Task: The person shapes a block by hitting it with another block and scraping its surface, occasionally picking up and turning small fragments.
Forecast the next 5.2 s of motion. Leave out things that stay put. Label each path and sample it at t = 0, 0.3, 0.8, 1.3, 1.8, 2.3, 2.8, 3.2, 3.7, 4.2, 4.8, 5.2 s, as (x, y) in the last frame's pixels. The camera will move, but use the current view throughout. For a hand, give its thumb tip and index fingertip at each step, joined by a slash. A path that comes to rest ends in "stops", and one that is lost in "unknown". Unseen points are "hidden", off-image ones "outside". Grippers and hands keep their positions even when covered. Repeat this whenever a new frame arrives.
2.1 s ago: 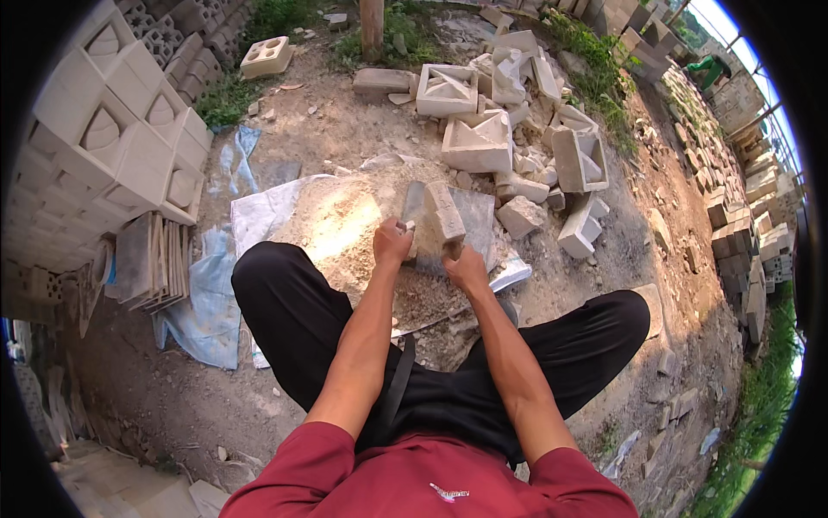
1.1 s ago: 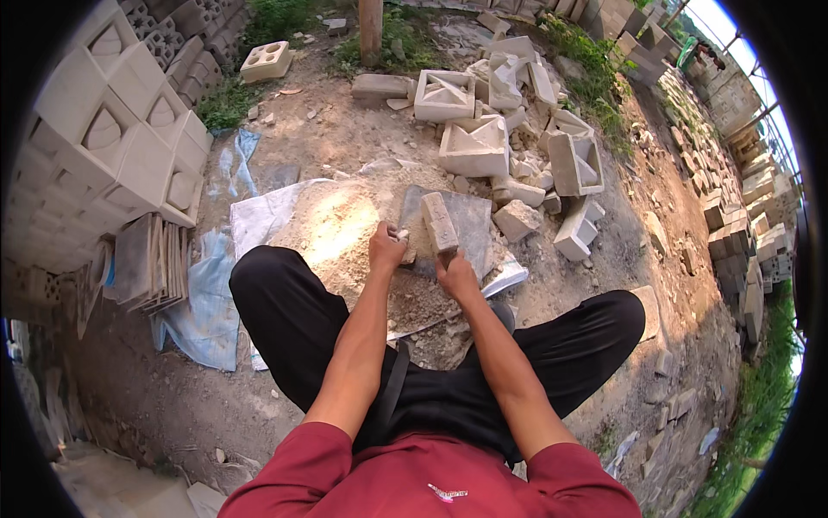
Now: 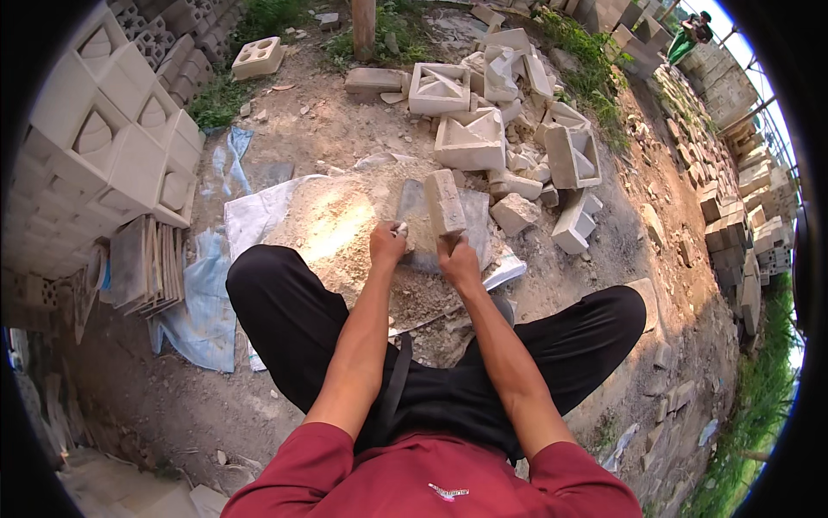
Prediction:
block-headed wooden mallet: (445, 207) (446, 211) (439, 205) (426, 214) (445, 216) (465, 224) (458, 216) (459, 217) (455, 225) (456, 224) (462, 214) (461, 208)
small pale concrete fragment: (401, 232) (405, 229) (406, 239) (406, 245) (408, 246) (421, 228) (427, 226) stops
left hand: (405, 230)/(399, 226) (409, 230)/(403, 226) (409, 242)/(406, 236) (406, 247)/(402, 242) (408, 244)/(402, 241) (426, 228)/(419, 226) (430, 230)/(427, 218) (433, 236)/(432, 233) (432, 236)/(433, 233) (430, 236)/(431, 234) (435, 235)/(432, 230) (432, 231)/(427, 228)
right hand: (442, 244)/(457, 244) (444, 246)/(461, 246) (436, 244)/(453, 242) (426, 252)/(443, 249) (443, 248)/(459, 251) (457, 256)/(473, 265) (452, 251)/(469, 256) (452, 254)/(469, 257) (452, 257)/(469, 258) (451, 257)/(467, 259) (454, 249)/(470, 252) (454, 245)/(471, 247)

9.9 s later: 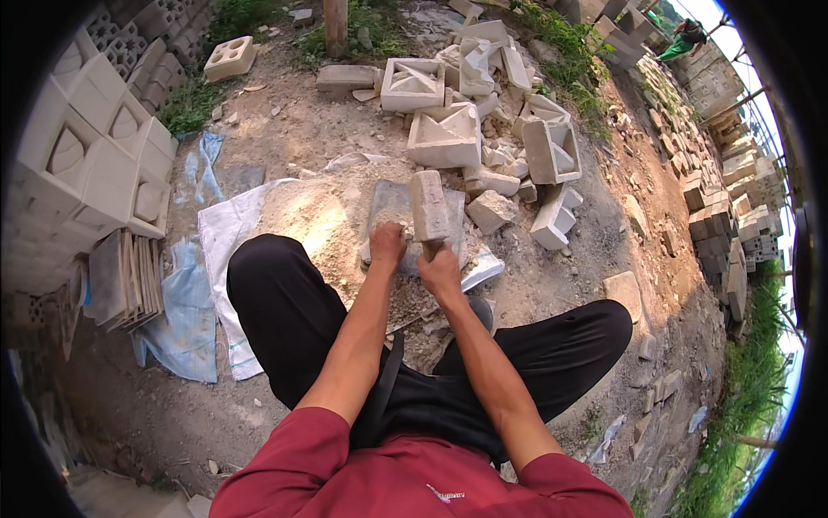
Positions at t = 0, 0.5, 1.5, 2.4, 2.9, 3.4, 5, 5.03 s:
block-headed wooden mallet: (430, 210) (423, 216) (421, 210) (416, 208) (418, 208) (418, 224) (411, 174) (409, 171)
small pale concrete fragment: (406, 233) (402, 235) (390, 230) (377, 244) stops
left hand: (400, 235)/(401, 234) (401, 236)/(401, 234) (389, 228)/(386, 224) (379, 253)/(368, 240) stops
right hand: (424, 258)/(440, 251) (424, 262)/(443, 253) (418, 255)/(435, 246) (414, 256)/(434, 246) (413, 259)/(434, 249) (418, 265)/(438, 255) (418, 216)/(432, 209) (420, 211)/(433, 204)

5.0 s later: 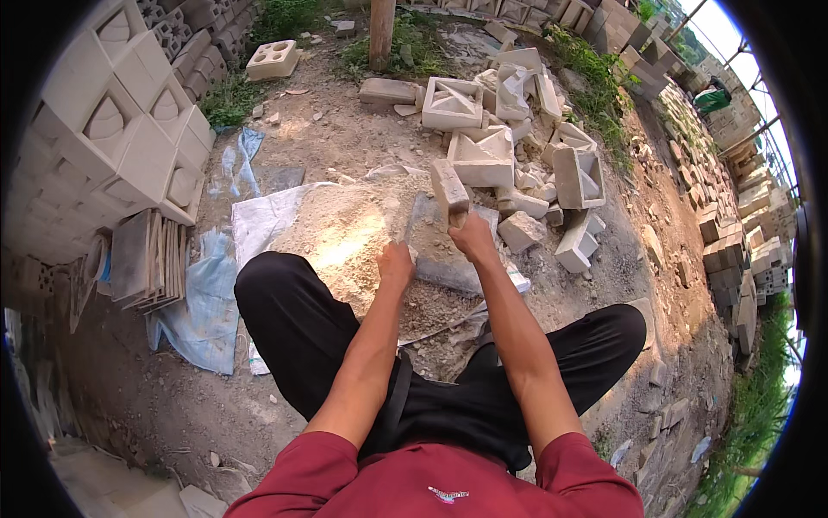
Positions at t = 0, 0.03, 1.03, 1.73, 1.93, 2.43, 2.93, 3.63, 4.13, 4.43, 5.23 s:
block-headed wooden mallet: (449, 189) (448, 186) (444, 195) (460, 198) (448, 221) (436, 225) (445, 214) (441, 227) (437, 216) (437, 228) (463, 229)
small pale concrete fragment: (411, 254) (412, 255) (413, 256) (404, 215) (400, 132) (358, 100) (325, 95) (328, 96) (322, 95) (325, 97) (330, 95)
left hand: (409, 263)/(402, 251) (410, 264)/(402, 252) (410, 261)/(405, 251) (417, 220)/(392, 212) (414, 143)/(390, 135) (349, 96)/(345, 88) (310, 90)/(315, 93) stops
right hand: (453, 230)/(466, 225) (455, 225)/(468, 220) (465, 209)/(470, 207) (456, 238)/(467, 249) (440, 257)/(455, 260) (436, 266)/(453, 261) (440, 257)/(457, 253) (441, 267)/(457, 265) (436, 260)/(452, 257) (436, 265)/(451, 268) (456, 265)/(471, 268)

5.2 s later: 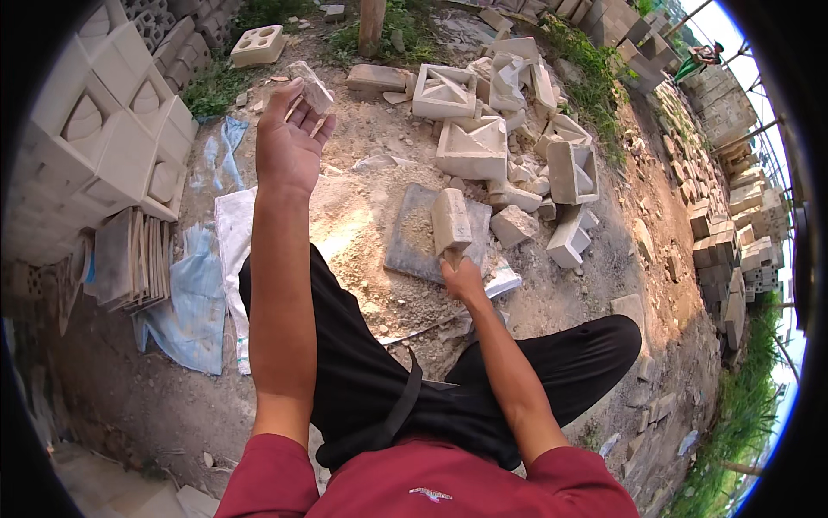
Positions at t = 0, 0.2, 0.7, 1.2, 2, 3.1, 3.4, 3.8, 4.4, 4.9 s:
block-headed wooden mallet: (452, 223) (443, 211) (438, 223) (438, 220) (440, 217) (471, 204) (434, 227) (447, 199) (431, 202) (421, 226)
small pale concrete fragment: (310, 87) (302, 89) (298, 92) (299, 93) (294, 94) (287, 92) (278, 95) (269, 99) (293, 94) (353, 102)
left hand: (293, 81)/(299, 85) (286, 85)/(290, 86) (280, 88)/(288, 90) (286, 87)/(289, 90) (280, 88)/(285, 91) (272, 89)/(277, 90) (261, 93)/(269, 93) (254, 96)/(260, 97) (275, 89)/(282, 89) (345, 96)/(344, 98)
right hand: (444, 260)/(459, 262) (433, 255)/(448, 257) (433, 261)/(449, 260) (434, 258)/(451, 259) (436, 255)/(452, 255) (459, 245)/(475, 249) (429, 270)/(447, 266) (445, 243)/(461, 243) (424, 247)/(441, 248) (422, 269)/(438, 271)

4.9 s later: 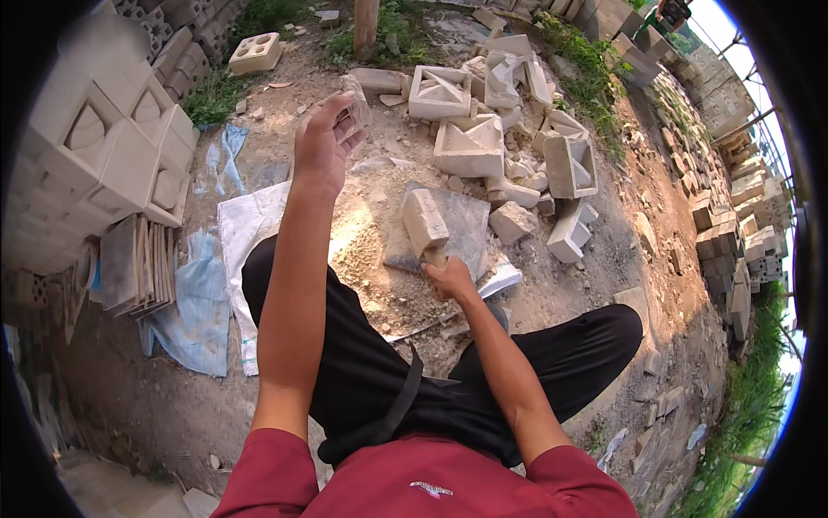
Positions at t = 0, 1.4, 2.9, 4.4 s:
block-headed wooden mallet: (426, 224) (449, 212) (443, 227) (447, 212)
small pale concrete fragment: (354, 101) (417, 238) stops
left hand: (346, 96)/(346, 97) (408, 244)/(409, 234) stops
right hand: (427, 266)/(443, 269) (438, 254)/(448, 251) (439, 266)/(452, 261) (440, 256)/(449, 256)

